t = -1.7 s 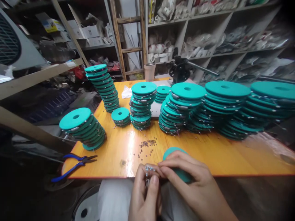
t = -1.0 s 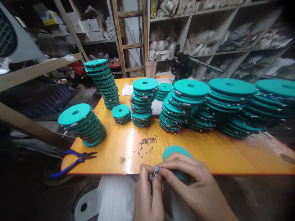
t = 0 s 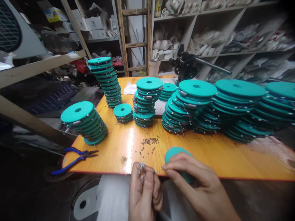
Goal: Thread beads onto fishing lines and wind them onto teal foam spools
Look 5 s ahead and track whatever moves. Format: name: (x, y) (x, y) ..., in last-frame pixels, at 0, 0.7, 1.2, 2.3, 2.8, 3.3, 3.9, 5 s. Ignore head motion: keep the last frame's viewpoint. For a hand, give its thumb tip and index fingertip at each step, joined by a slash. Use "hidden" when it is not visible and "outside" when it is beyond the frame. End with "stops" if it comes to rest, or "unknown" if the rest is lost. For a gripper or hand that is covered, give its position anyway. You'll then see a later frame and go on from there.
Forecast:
teal foam spool: (179, 163) (180, 159) (177, 158) hidden (123, 109) stops
teal foam spool: (77, 112) (77, 112) (77, 112) (70, 112) (118, 164) (175, 170) (185, 163) (175, 162)
bunch of small silvery beads: (141, 169) (136, 180) (83, 161) (63, 196) (87, 186) (113, 179) (137, 174) (138, 175)
left hand: (152, 170)/(151, 175) (148, 171)/(145, 175) (109, 153)/(104, 166) (78, 183)/(89, 179) (115, 171)/(111, 167) unknown
right hand: (167, 168)/(165, 175) (165, 176)/(165, 184) (169, 174)/(166, 172) (99, 114)/(83, 114) (124, 174)/(128, 167) (179, 182)/(178, 173) (166, 175)/(158, 178) (166, 167)/(164, 174)

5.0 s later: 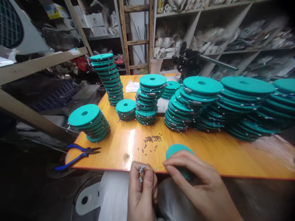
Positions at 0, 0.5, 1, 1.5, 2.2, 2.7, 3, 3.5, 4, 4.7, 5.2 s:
teal foam spool: (180, 159) (180, 159) (181, 160) (182, 159) (181, 157) (179, 166) (146, 143) (133, 119) (124, 103) stops
teal foam spool: (84, 115) (84, 115) (84, 115) (84, 115) (84, 115) (84, 115) (84, 115) (84, 115) (98, 149) (179, 164) (185, 160)
bunch of small silvery beads: (141, 172) (141, 170) (141, 170) (148, 176) (132, 174) (89, 182) (82, 190) (76, 202) (41, 199) (126, 178) (143, 171)
left hand: (151, 168)/(150, 178) (152, 167)/(148, 178) (153, 168)/(147, 178) (153, 172)/(154, 183) (141, 168)/(143, 175) (109, 167)/(108, 167) (101, 174)/(104, 171) (88, 183)/(97, 177) (73, 176)/(78, 166) (146, 169)/(146, 180) (152, 167)/(153, 171)
right hand: (170, 163)/(168, 171) (169, 165)/(169, 172) (170, 165)/(170, 173) (166, 166)/(165, 171) (165, 174)/(169, 184) (180, 181)/(176, 168) (146, 155)/(143, 149) (104, 116)/(99, 111) (91, 167)/(101, 154) (197, 178)/(180, 163) (167, 168)/(164, 175)

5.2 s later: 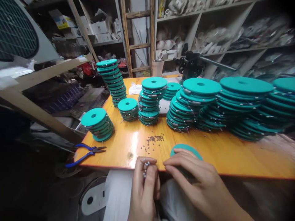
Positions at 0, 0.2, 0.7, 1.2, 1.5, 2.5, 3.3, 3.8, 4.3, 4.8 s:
teal foam spool: (186, 157) (184, 156) (184, 156) (184, 156) (184, 156) (185, 154) (118, 102) (125, 102) stops
teal foam spool: (94, 117) (94, 117) (94, 117) (94, 117) (94, 117) (94, 117) (94, 117) (92, 117) (111, 155) (154, 168)
bunch of small silvery beads: (146, 168) (152, 169) (149, 167) (147, 170) (148, 169) (101, 168) (73, 196) (67, 193) (79, 167) (111, 189)
left hand: (154, 164)/(156, 169) (157, 166)/(159, 178) (158, 164)/(157, 177) (155, 167)/(156, 178) (156, 165)/(156, 178) (116, 160)/(111, 167) (93, 190)/(96, 198) (83, 180)/(91, 184) (91, 157)/(96, 157) (137, 171)/(135, 175)
right hand: (169, 166)/(166, 172) (168, 164)/(166, 169) (167, 165)/(165, 169) (169, 165)/(165, 169) (167, 165)/(162, 169) (180, 171)/(177, 164) (123, 110)/(121, 110) (91, 128)/(97, 120) (109, 168)/(113, 156) (154, 182)/(154, 176)

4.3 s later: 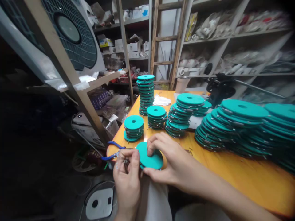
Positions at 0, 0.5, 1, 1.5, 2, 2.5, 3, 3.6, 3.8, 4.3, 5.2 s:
teal foam spool: (149, 156) (195, 179) (219, 191) (222, 179) (227, 176) (223, 176) (222, 175) (222, 175) (223, 174) (222, 174) (222, 180)
bunch of small silvery beads: (123, 160) (149, 189) (181, 200) (168, 175) (175, 176) (182, 181) (183, 184) (185, 185) (188, 184) (175, 179) (135, 173)
left hand: (135, 153)/(134, 155) (173, 178)/(170, 182) (199, 187)/(198, 196) (193, 172)/(183, 180) (191, 174)/(186, 179) (192, 178)/(187, 194) (193, 182)/(189, 199) (194, 181)/(192, 197) (198, 182)/(193, 198) (183, 179)/(183, 191) (150, 169)/(146, 172)
right hand: (147, 168)/(152, 158) (195, 193)/(197, 186) (219, 206)/(223, 195) (253, 207)/(229, 187) (205, 178)/(200, 184) (209, 174)/(205, 178) (211, 174)/(209, 179) (210, 175)/(209, 181) (206, 179)/(204, 184) (204, 184)/(204, 190) (225, 200)/(214, 179)

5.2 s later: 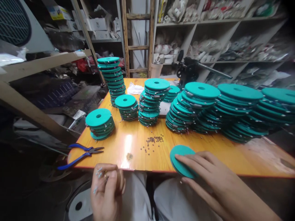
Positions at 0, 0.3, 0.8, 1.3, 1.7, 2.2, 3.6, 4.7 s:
teal foam spool: (184, 161) (134, 119) (125, 97) stops
teal foam spool: (98, 117) (98, 117) (98, 119) (115, 129) (145, 148) (184, 165) (183, 159) (183, 159)
bunch of small silvery beads: (99, 177) (102, 180) (95, 186) (79, 191) (111, 175) (137, 181) (157, 172) (143, 173)
left hand: (117, 168)/(114, 172) (114, 172)/(118, 178) (102, 173)/(110, 178) (93, 166)/(100, 169) (131, 160)/(132, 156) (156, 164)/(158, 174) (161, 169)/(160, 183) (152, 167)/(151, 180)
right hand: (186, 178)/(178, 162) (141, 133)/(134, 124) (113, 116)/(102, 116) (112, 141)/(112, 130) (134, 159)/(149, 152) (178, 194)/(185, 166) (165, 165)/(164, 173) (170, 166)/(167, 171)

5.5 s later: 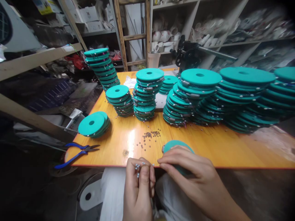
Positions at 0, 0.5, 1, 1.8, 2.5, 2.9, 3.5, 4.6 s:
teal foam spool: (178, 155) (178, 155) (177, 159) (115, 86) (118, 88) stops
teal foam spool: (91, 124) (91, 124) (91, 124) (91, 124) (102, 143) (145, 167) (179, 166) (191, 149)
bunch of small silvery beads: (137, 169) (148, 167) (94, 165) (93, 178) (69, 173) (114, 187) (143, 172) (143, 164)
left hand: (146, 162)/(146, 175) (151, 164)/(153, 176) (116, 156)/(112, 165) (104, 170)/(106, 180) (86, 164)/(89, 158) (128, 170)/(131, 178) (166, 168)/(159, 163) (158, 157)/(156, 161)
right hand: (163, 162)/(160, 167) (163, 166)/(159, 170) (169, 166)/(169, 171) (114, 100)/(113, 87) (100, 162)/(108, 145) (139, 182)/(148, 171) (174, 182)/(180, 170) (170, 163)/(162, 165)

